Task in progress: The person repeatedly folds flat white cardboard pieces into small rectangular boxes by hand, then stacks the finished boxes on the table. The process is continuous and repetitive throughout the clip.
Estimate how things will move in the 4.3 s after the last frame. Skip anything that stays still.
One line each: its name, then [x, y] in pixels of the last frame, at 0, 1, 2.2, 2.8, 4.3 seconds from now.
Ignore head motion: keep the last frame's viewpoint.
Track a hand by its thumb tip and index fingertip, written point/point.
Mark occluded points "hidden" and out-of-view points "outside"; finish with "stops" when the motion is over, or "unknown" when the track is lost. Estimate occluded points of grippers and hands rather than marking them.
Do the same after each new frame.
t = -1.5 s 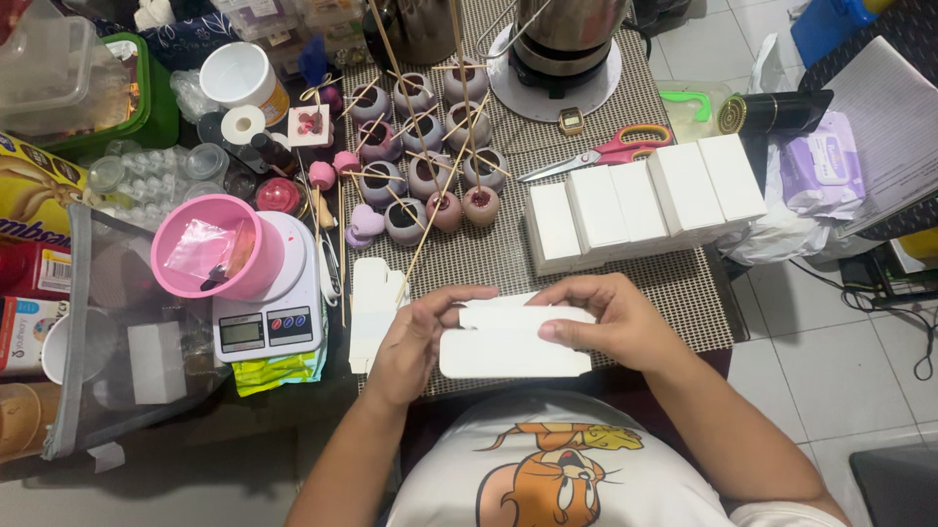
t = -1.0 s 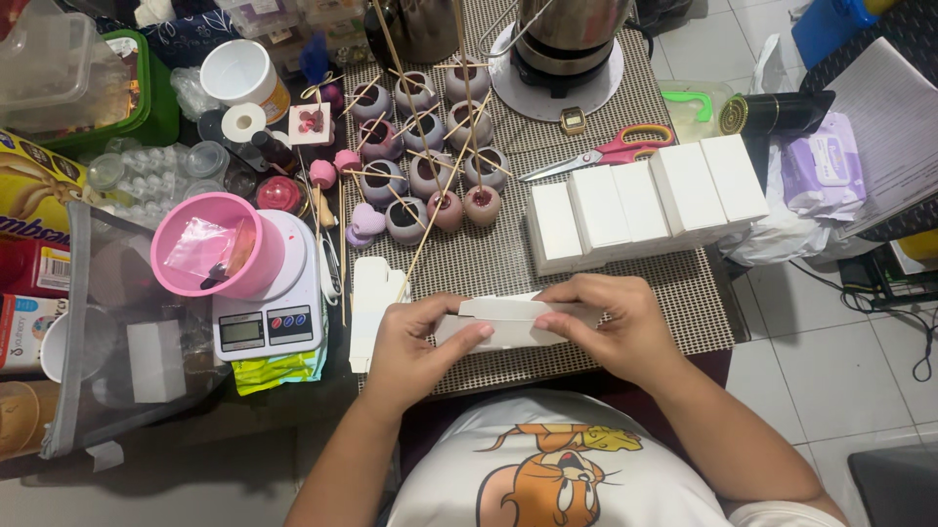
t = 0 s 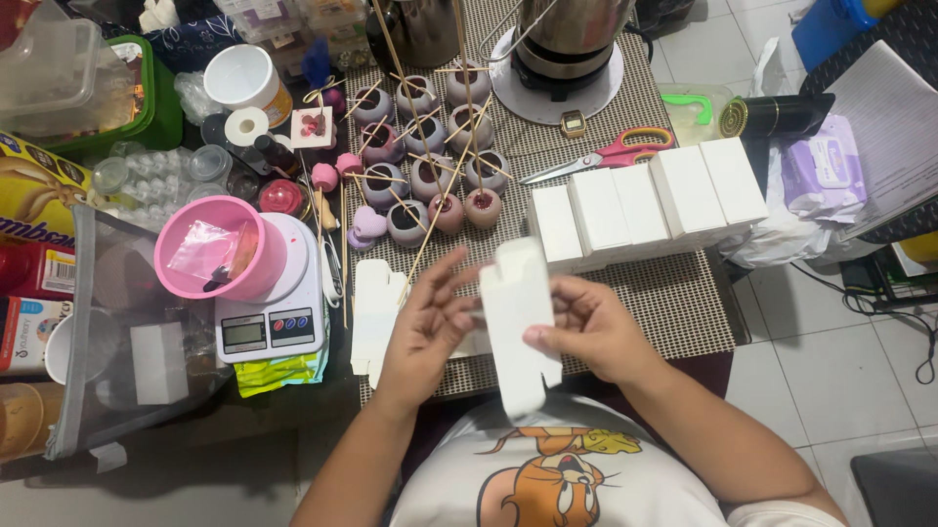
flat white cardboard box blank: [519, 328] [521, 332] [583, 309] [570, 326] [496, 323]
left hand: [464, 321]/[460, 266] [495, 356]/[510, 346] [472, 345]/[463, 302] [464, 359]/[465, 331] [476, 367]/[470, 308]
right hand: [530, 341]/[515, 298] [546, 335]/[527, 311] [608, 311]/[608, 283] [588, 328]/[589, 303] [514, 321]/[509, 299]

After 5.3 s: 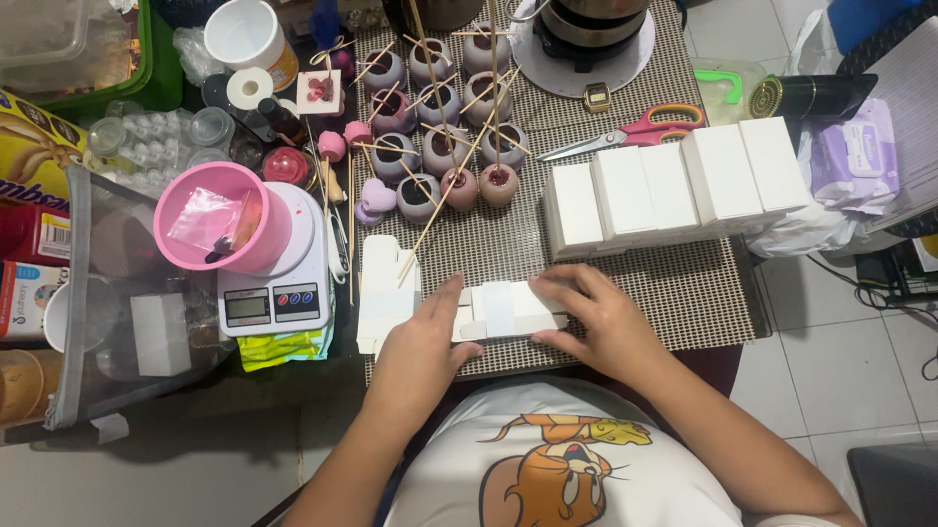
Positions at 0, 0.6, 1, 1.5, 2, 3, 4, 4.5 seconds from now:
flat white cardboard box blank: [507, 306] [515, 302] [518, 300] [521, 303] [521, 304] [521, 306] [528, 305] [528, 305]
long wooden skewer: [447, 184] [447, 184] [447, 184] [447, 184] [447, 184] [447, 184] [472, 161] [473, 162]
left hand: [481, 354]/[455, 278] [486, 349]/[463, 282] [489, 347]/[468, 274] [496, 347]/[468, 282] [494, 350]/[466, 283] [499, 361]/[464, 278] [427, 258]/[421, 241] [424, 251]/[418, 237]
right hand: [537, 339]/[534, 283] [548, 343]/[550, 273] [550, 345]/[558, 266] [556, 344]/[561, 272] [561, 337]/[560, 275] [556, 344]/[565, 274] [593, 318]/[594, 302] [592, 319]/[593, 301]

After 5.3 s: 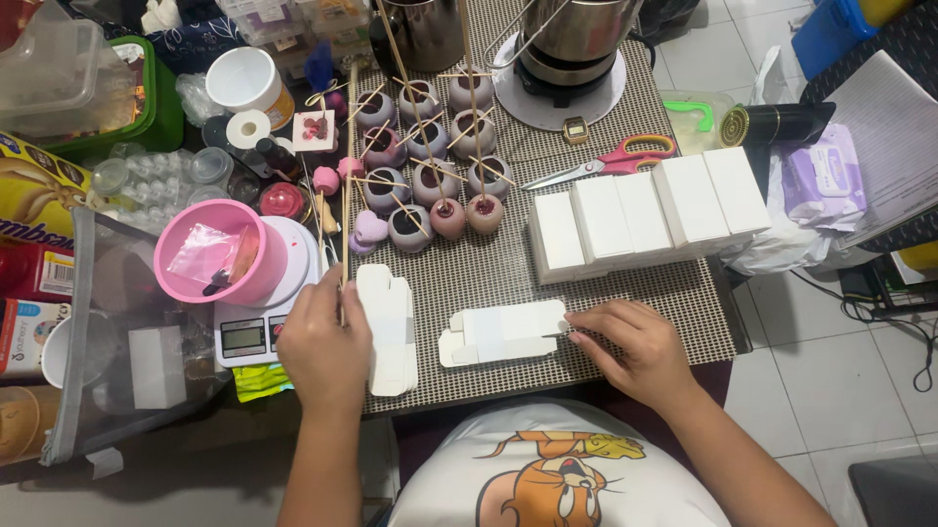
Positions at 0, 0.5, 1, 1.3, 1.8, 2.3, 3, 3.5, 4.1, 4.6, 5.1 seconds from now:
folded white cardboard box: [692, 199] [692, 199] [692, 199] [692, 199] [644, 258] [558, 391] [517, 329] [524, 328] [509, 348] [509, 342] [513, 341]
long wooden skewer: [349, 183] [333, 215] [346, 242] stops
left hand: [349, 286]/[339, 268] [337, 306]/[324, 287] [444, 314]/[429, 280] [523, 335]/[519, 295] [537, 346]/[544, 301] [540, 418]/[568, 365] [520, 350]/[533, 308] [518, 351]/[527, 301] [514, 380]/[474, 322] [500, 351]/[493, 311] [502, 352]/[516, 312]
right hand: [573, 337]/[572, 320] [568, 338]/[570, 321] [621, 288]/[627, 266] [694, 269]/[691, 144] [653, 308]/[619, 205] [577, 413]/[498, 315] [550, 345]/[531, 293] [540, 357]/[539, 290] [573, 325]/[555, 297] [537, 349]/[533, 305] [532, 360]/[525, 309]

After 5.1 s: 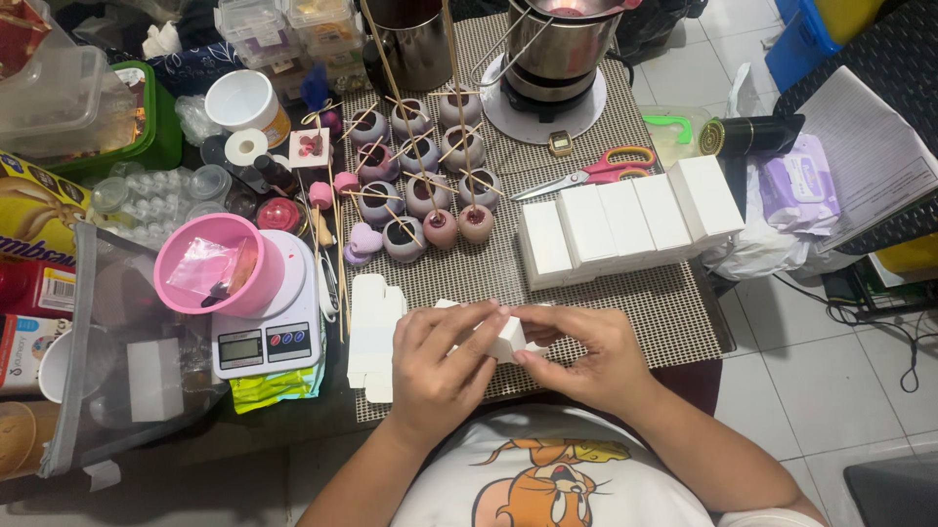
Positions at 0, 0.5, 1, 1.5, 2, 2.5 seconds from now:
folded white cardboard box: [501, 338] [510, 336] [515, 337] [510, 339] [514, 338] [508, 359]
left hand: [492, 351]/[503, 311] [488, 352]/[504, 307] [490, 357]/[503, 309] [491, 358]/[502, 309] [489, 356]/[500, 310] [514, 382]/[508, 329]
right hand: [521, 358]/[512, 309] [543, 338]/[515, 291] [551, 328]/[532, 286] [542, 346]/[520, 323] [530, 373]/[532, 345] [539, 341]/[550, 325]

